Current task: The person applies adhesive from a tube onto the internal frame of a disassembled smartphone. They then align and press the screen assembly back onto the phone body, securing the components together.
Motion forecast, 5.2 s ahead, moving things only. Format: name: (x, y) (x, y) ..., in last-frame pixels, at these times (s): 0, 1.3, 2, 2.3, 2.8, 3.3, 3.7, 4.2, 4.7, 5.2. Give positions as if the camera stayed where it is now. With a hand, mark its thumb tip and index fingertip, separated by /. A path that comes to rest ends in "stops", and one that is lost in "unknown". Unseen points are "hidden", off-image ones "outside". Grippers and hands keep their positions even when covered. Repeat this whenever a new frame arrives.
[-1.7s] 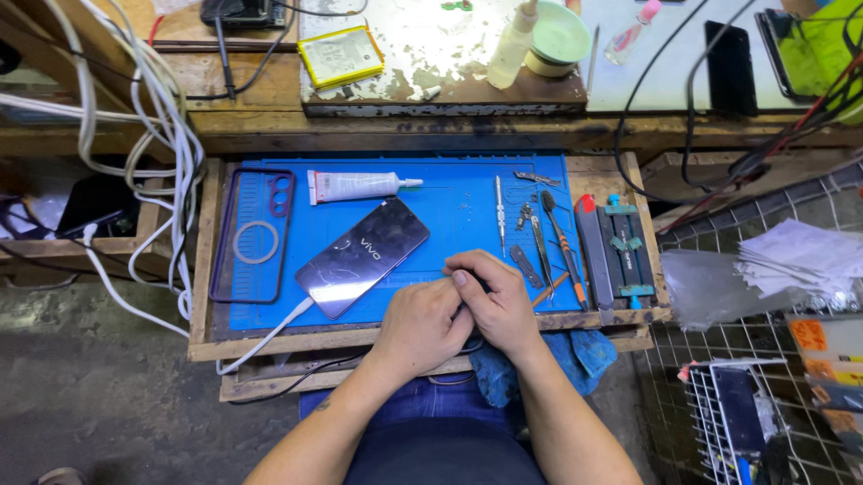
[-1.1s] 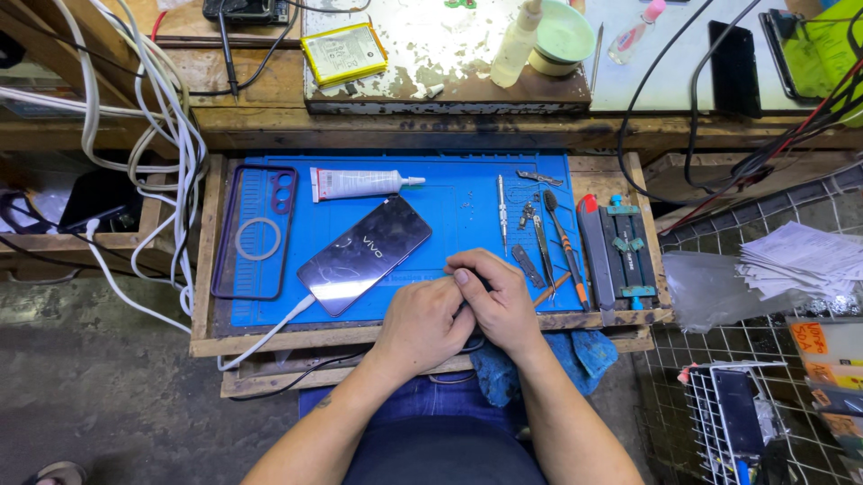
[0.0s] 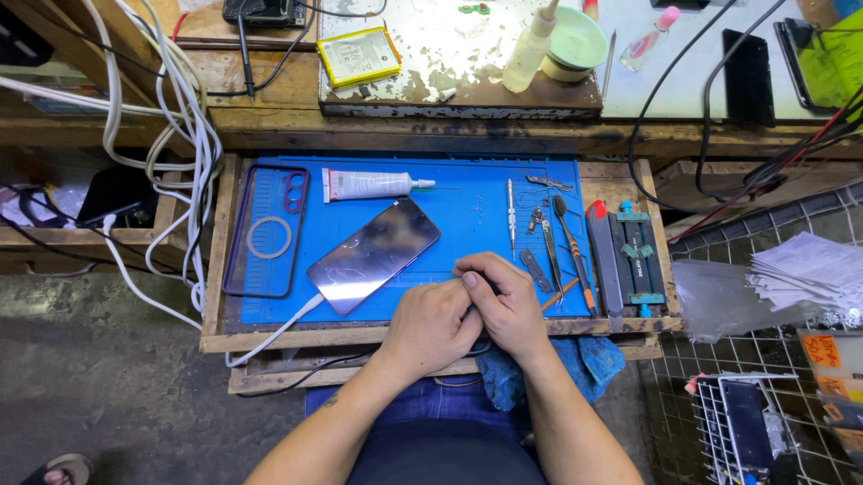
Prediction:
left hand: (482, 309)/(467, 309) (481, 309)/(467, 309) (479, 310)/(466, 309) (478, 310)/(466, 309) (478, 310)/(467, 310) (373, 291)/(351, 264) (357, 299)/(332, 278) (375, 289)/(352, 262) (388, 266)/(369, 238) (346, 294)/(323, 258)
right hand: (467, 274)/(460, 265) (467, 274)/(459, 265) (465, 274)/(458, 266) (465, 274)/(458, 266) (465, 275)/(459, 266) (457, 276)/(456, 263) (456, 275)/(455, 261) (451, 275)/(450, 262) (438, 277)/(440, 262) (433, 279)/(437, 260)

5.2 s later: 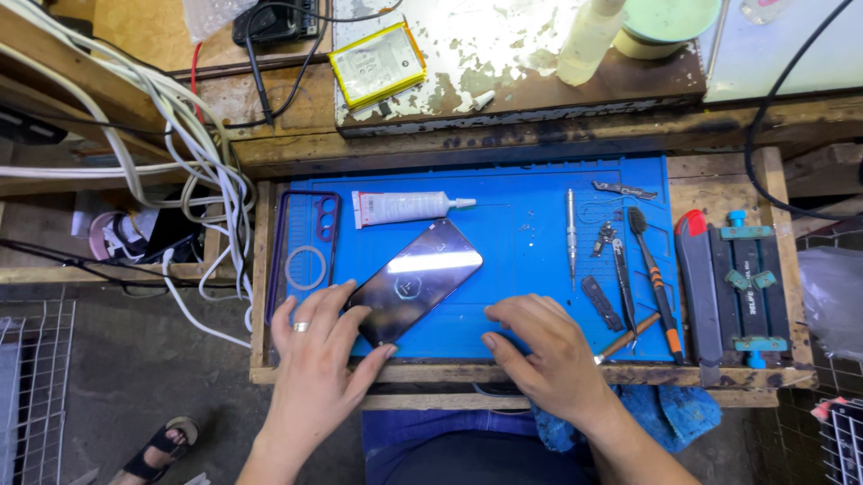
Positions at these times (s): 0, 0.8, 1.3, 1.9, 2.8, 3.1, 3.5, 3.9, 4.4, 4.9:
left hand: (390, 350)/(365, 310) (423, 339)/(409, 281) (382, 352)/(368, 307) (461, 320)/(451, 249) (405, 329)/(387, 273) (359, 374)/(346, 330) (373, 373)/(358, 325) (377, 366)/(357, 314) (429, 321)/(403, 288) (421, 328)/(396, 282)

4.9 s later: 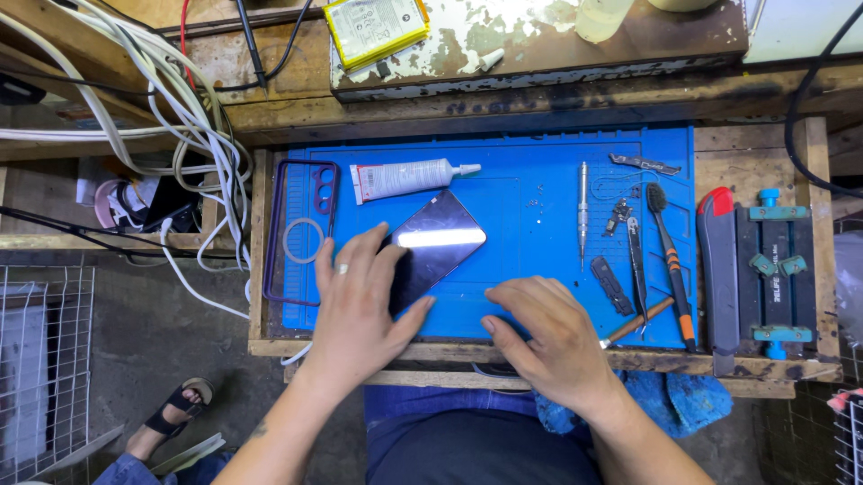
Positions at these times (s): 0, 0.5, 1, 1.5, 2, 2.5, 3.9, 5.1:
left hand: (425, 303)/(399, 254) (369, 356)/(352, 307) (407, 325)/(396, 260) (378, 332)/(356, 269) (407, 329)/(381, 261) (399, 338)/(374, 270) (388, 364)/(368, 302) (424, 317)/(393, 259)

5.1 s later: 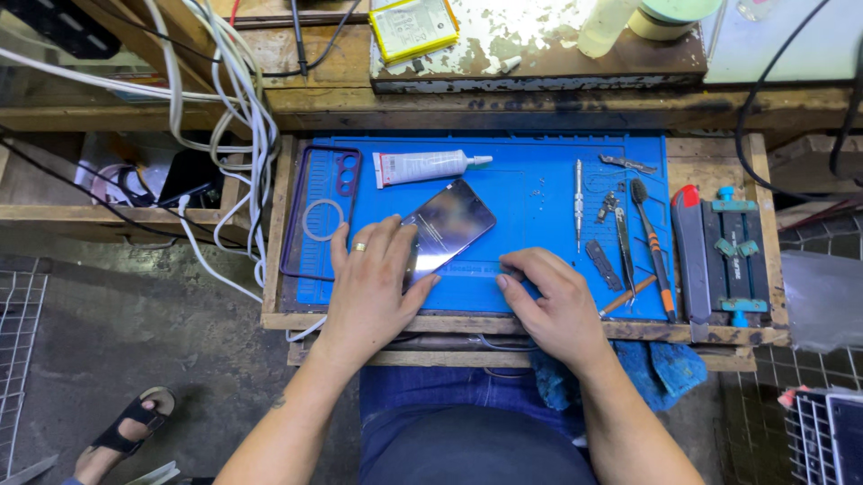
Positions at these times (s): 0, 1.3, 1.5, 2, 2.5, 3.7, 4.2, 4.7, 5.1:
left hand: (435, 280)/(410, 226) (413, 299)/(392, 236) (419, 294)/(401, 233) (423, 294)/(409, 235) (432, 294)/(412, 234) (478, 328)/(469, 306) (477, 330)/(469, 309) (474, 325)/(463, 302) (455, 276)/(430, 213)

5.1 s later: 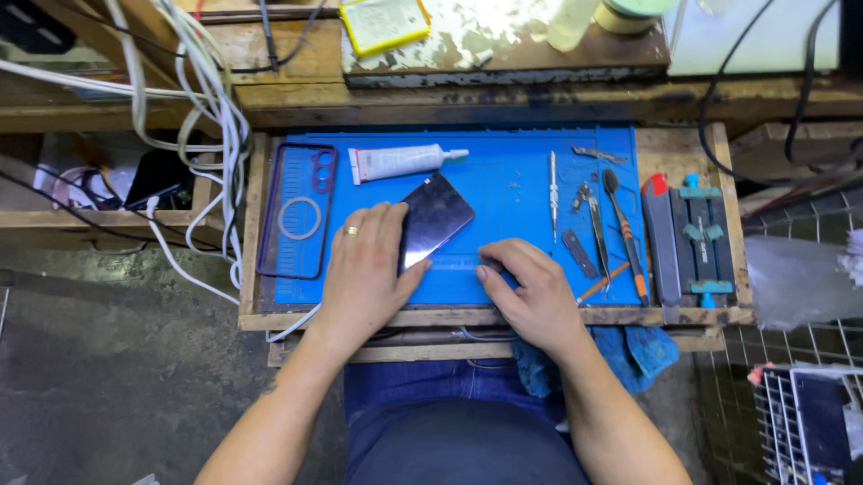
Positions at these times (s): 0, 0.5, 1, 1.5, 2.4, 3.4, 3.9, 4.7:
dark Vivo smartphone: (418, 232) (426, 258) (435, 258) stops
left hand: (428, 267)/(401, 205) (436, 293)/(430, 223) (426, 301)/(418, 233) (412, 303)/(405, 238) (415, 302)/(408, 237) (423, 299)/(419, 240) stops
right hand: (482, 272)/(485, 255) (500, 262)/(500, 250) (518, 258)/(499, 245) (515, 259)/(500, 244) (515, 262)/(499, 244) (523, 250)/(501, 240) (526, 246)/(501, 240) (515, 261)/(512, 236)

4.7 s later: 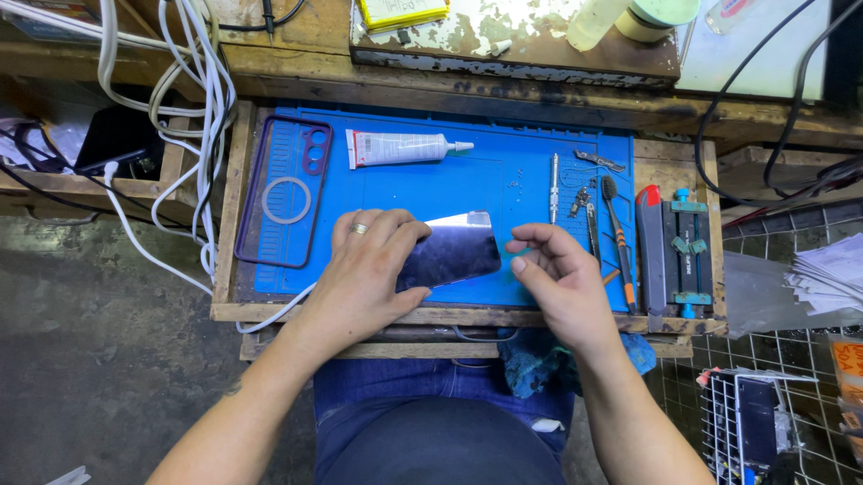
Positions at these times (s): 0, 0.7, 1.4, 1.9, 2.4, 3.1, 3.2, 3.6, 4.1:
left hand: (425, 295)/(425, 229) (427, 295)/(424, 230) (428, 295)/(424, 228) (429, 294)/(425, 227) (430, 294)/(424, 229) (428, 298)/(421, 232) (426, 298)/(419, 233) (389, 305)/(382, 240) (391, 303)/(380, 236)
right hand: (515, 261)/(513, 234) (494, 271)/(503, 233) stops

